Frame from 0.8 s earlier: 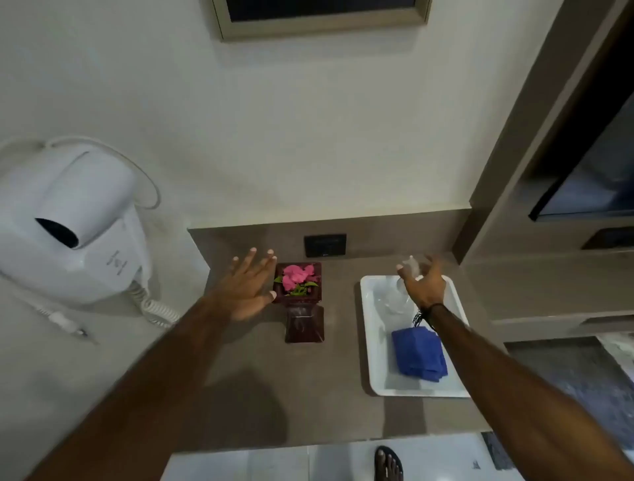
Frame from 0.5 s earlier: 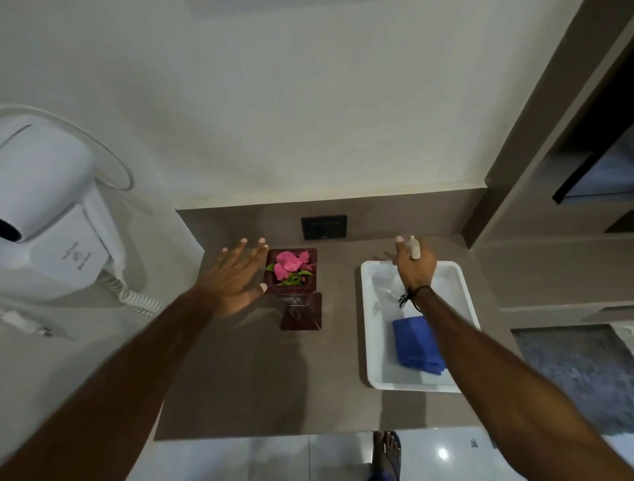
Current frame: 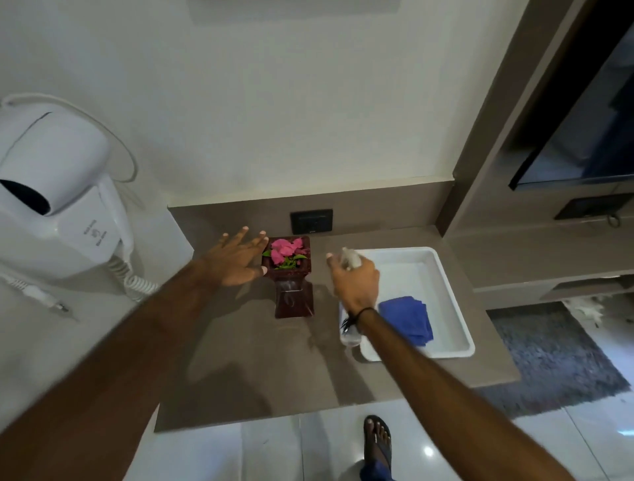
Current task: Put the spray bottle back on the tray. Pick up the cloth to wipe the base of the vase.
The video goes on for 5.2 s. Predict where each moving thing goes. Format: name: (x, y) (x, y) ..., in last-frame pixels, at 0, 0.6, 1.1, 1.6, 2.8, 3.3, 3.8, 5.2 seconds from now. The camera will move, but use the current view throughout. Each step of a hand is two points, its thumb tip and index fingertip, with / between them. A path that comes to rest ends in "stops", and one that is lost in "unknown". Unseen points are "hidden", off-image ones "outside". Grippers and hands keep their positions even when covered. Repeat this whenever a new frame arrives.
clear spray bottle: (350, 303) (325, 342) (385, 256) stops
blue folded cloth: (407, 319) (407, 319) (407, 319) (407, 319) (316, 306) (279, 296) (282, 292) (290, 313)
right hand: (329, 252)/(334, 267) (307, 291)/(317, 303) (377, 219)/(377, 235) (372, 239)/(388, 239) (320, 297)/(326, 298) (291, 290)/(290, 289) (286, 288)/(291, 293) (296, 305)/(306, 314)

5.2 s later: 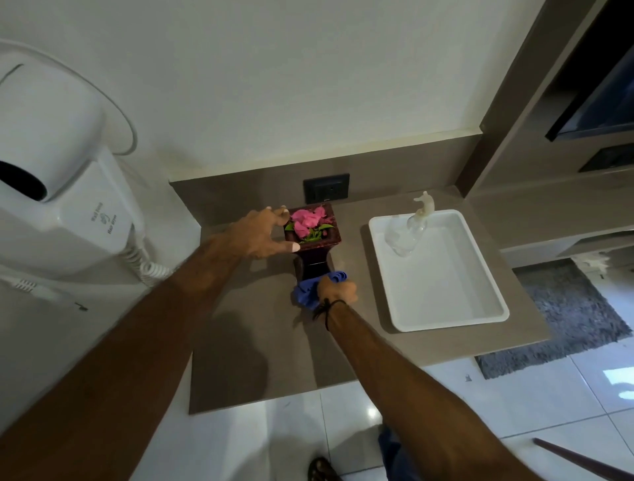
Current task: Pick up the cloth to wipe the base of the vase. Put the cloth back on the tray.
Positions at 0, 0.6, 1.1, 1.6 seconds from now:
blue folded cloth: (316, 289) (332, 273) (443, 245) (445, 280)
left hand: (298, 249)/(288, 219) (300, 246)/(286, 215) (430, 234)/(419, 226) (431, 280)/(410, 271)
right hand: (323, 280)/(332, 288) (340, 261)/(345, 257) (448, 239)/(440, 233) (447, 280)/(455, 276)

